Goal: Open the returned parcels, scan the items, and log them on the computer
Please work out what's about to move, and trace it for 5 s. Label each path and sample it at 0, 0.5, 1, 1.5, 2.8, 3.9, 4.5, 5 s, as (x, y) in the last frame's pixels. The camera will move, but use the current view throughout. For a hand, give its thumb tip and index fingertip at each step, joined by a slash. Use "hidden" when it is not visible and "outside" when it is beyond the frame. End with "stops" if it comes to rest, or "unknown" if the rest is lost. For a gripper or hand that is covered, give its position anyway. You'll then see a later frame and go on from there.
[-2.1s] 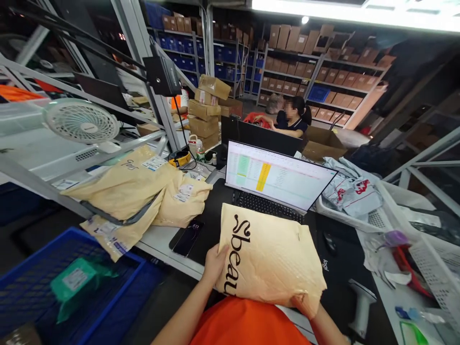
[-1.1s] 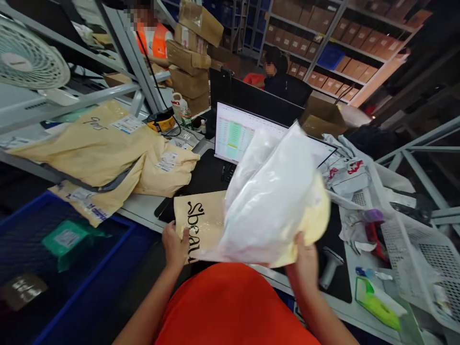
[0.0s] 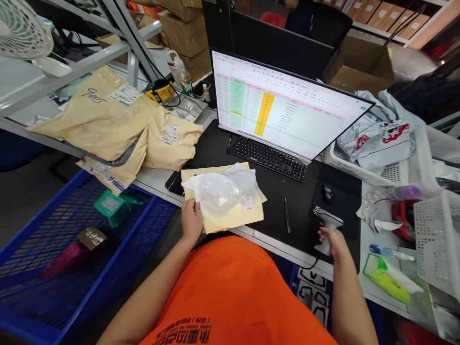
translucent white and yellow product bag: (226, 197) (228, 196) (206, 171) (210, 187) hidden (213, 193) (215, 193) (217, 192)
translucent white and yellow product bag: hidden hidden (224, 194) (224, 194) hidden (243, 200) (246, 200) (251, 198)
grey handheld barcode scanner: (328, 225) (271, 219) (280, 218) (283, 217) (267, 213) stops
left hand: (198, 203)/(199, 205) (226, 222)/(224, 211) (200, 184)/(203, 184) (246, 212)/(244, 202) unknown
right hand: (316, 223)/(316, 223) (264, 228)/(267, 225) (272, 225)/(277, 223) (276, 224)/(281, 225) (283, 192)/(283, 189) (289, 180)/(291, 175) (320, 193)/(328, 189) (321, 193)/(326, 188)

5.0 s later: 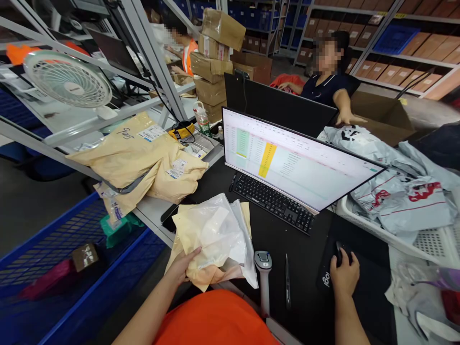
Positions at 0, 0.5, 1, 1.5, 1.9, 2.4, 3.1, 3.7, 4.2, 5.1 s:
translucent white and yellow product bag: (211, 236) (212, 237) (212, 236) (199, 230) (186, 225) (173, 227) (146, 229) (141, 221) (210, 230) (217, 233)
translucent white and yellow product bag: (241, 259) (241, 261) (230, 273) (220, 254) (211, 237) (209, 234) (197, 226) (191, 239) (228, 264) (231, 270)
grey handheld barcode scanner: (264, 273) (264, 273) (265, 268) (261, 302) (224, 279) (218, 278) (231, 292) (236, 299) (263, 299) (252, 273)
right hand: (335, 256)/(341, 249) (335, 255)/(338, 247) (253, 281)/(258, 277) (236, 322)/(237, 302) (219, 300)/(220, 282) (193, 313)/(204, 288) (204, 331)/(216, 307) (213, 338)/(222, 314) (245, 330)/(247, 314) (241, 285)/(246, 282)

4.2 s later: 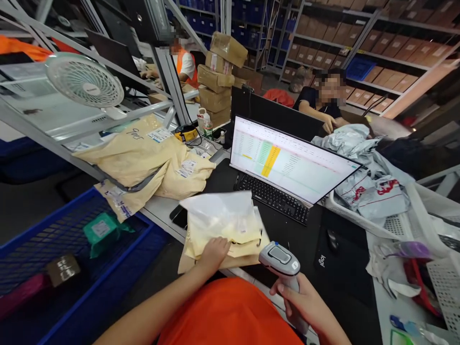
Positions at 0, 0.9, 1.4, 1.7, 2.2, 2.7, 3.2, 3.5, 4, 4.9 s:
translucent white and yellow product bag: (221, 222) (226, 227) (225, 225) (218, 240) (226, 229) (226, 229) (226, 229) (226, 229) (227, 223) (220, 229)
grey handheld barcode scanner: (282, 265) (266, 251) (345, 287) (347, 282) (349, 275) stops
left hand: (223, 244)/(229, 244) (222, 261)/(232, 253) (217, 255)/(224, 251) (203, 264)/(206, 265) (255, 197)/(254, 197) (258, 197)/(258, 191) (256, 197)/(256, 193) (258, 194)/(256, 190) (231, 223)/(232, 220) (240, 244)/(241, 240)
right hand: (275, 280)/(271, 277) (261, 258)/(264, 258) (339, 287)/(340, 292) unknown

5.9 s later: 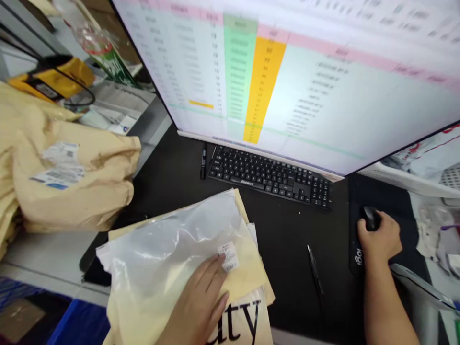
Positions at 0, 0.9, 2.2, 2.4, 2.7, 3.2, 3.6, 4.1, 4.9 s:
left hand: (223, 288)/(229, 270) (226, 293)/(226, 267) stops

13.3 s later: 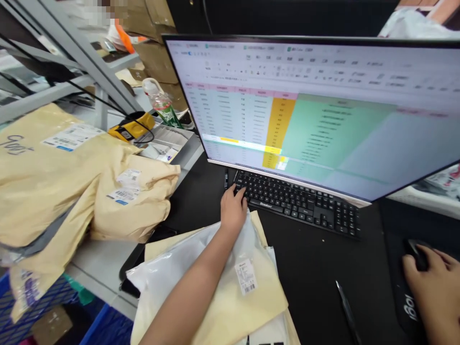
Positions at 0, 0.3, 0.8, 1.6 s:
right hand: (412, 255)/(424, 237) (415, 253)/(422, 243) (419, 255)/(426, 246) (418, 256)/(427, 247)

